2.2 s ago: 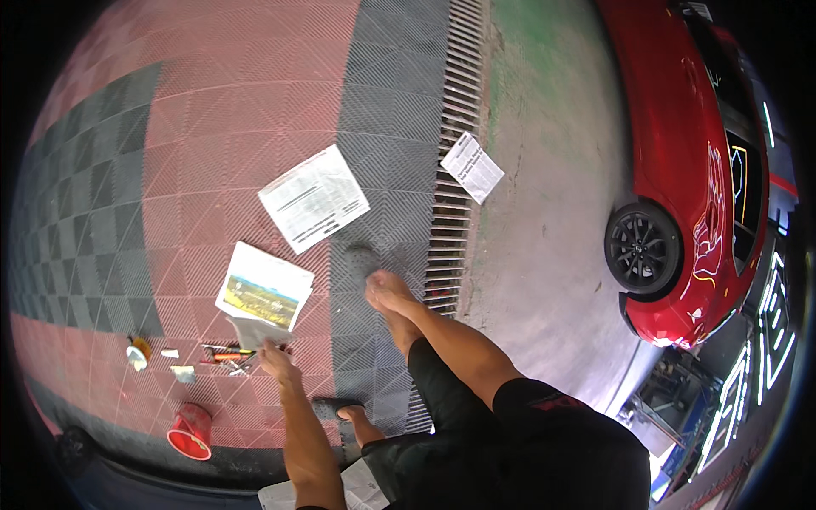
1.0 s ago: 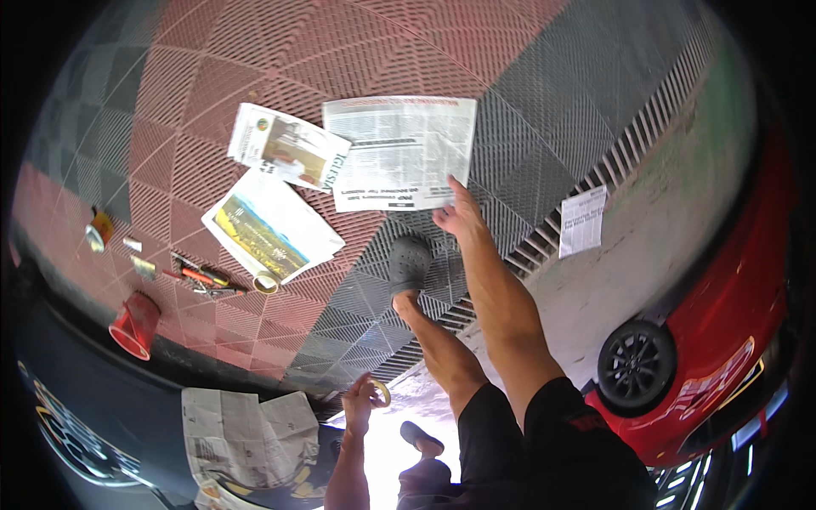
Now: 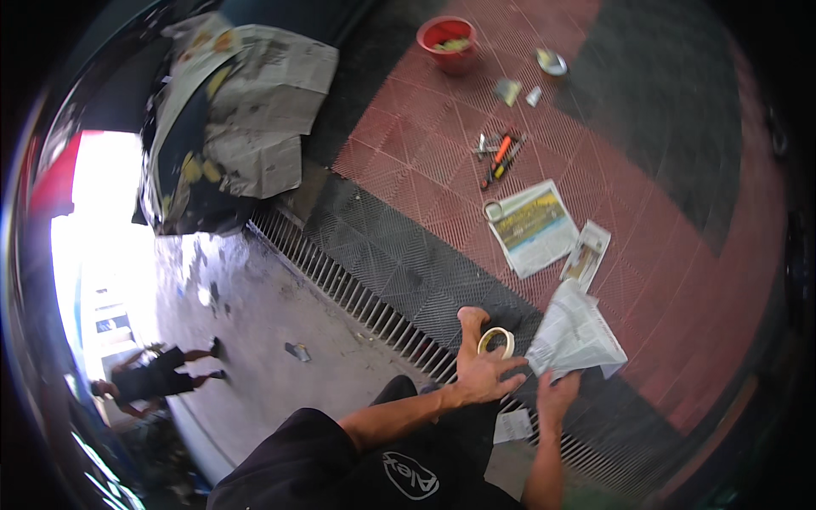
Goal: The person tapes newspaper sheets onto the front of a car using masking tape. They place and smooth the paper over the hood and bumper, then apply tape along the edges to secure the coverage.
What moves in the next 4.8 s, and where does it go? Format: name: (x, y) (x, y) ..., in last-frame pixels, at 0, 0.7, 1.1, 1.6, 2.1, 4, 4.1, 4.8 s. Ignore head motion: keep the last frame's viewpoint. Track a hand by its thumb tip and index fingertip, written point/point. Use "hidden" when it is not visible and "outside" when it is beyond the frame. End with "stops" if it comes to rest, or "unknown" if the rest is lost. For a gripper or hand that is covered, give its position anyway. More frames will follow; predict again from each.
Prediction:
roll of masking tape: (496, 344) hidden hidden hidden hidden outside outside (280, 469)
folded newspaper sheet with text columns: (574, 334) (387, 445) (361, 461) (416, 507) outside (548, 392) (547, 390) (527, 335)
newspaper sheet with 'Corruption, food prices' headline: hidden hidden hidden outside outside outside outside (309, 453)
left hand: (518, 381)/(521, 361) (389, 468)/(393, 470) (383, 495)/(389, 491) outside outside/(289, 505) outside outside (296, 490)/(301, 482)
right hand: (549, 370)/(557, 364) (402, 482)/(397, 484) outside/(380, 499) outside outside (554, 432)/(575, 428) (551, 431)/(568, 424) (337, 467)/(331, 458)

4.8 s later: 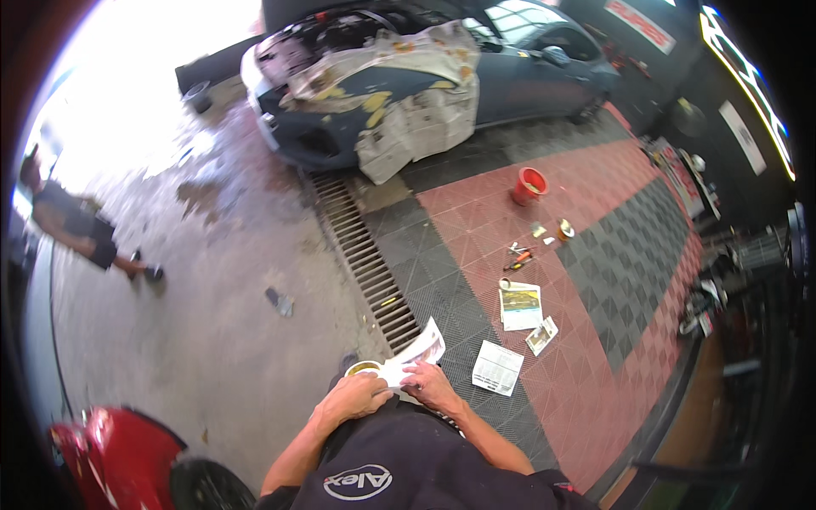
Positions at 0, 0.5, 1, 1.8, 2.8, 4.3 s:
roll of masking tape: (363, 371) (351, 223) (426, 109) (510, 76) (515, 23) (513, 27)
newspaper sheet with 'Corruption, food prices' headline: (414, 357) (391, 291) (495, 166) (567, 87) (542, 38) (534, 43)
left hand: (391, 395)/(384, 392) (366, 246)/(362, 248) (439, 121)/(435, 124) (519, 82)/(516, 83) (521, 30)/(515, 20) (519, 31)/(521, 25)
right hand: (406, 392)/(404, 381) (456, 312)/(454, 306) (554, 192)/(551, 189) (610, 83)/(613, 83) (537, 26)/(541, 22) (534, 19)/(533, 20)

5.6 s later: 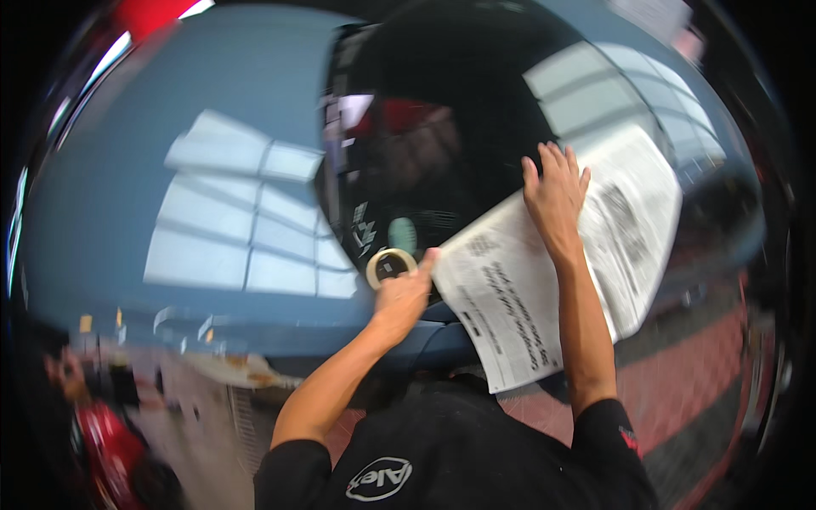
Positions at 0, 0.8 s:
roll of masking tape: (391, 269) (351, 395)
newspaper sheet with 'Corruption, food prices' headline: (561, 261) (526, 357)
left hand: (416, 284)/(429, 248) (384, 421)/(378, 406)
right hand: (527, 167)/(541, 150) (534, 253)/(527, 234)

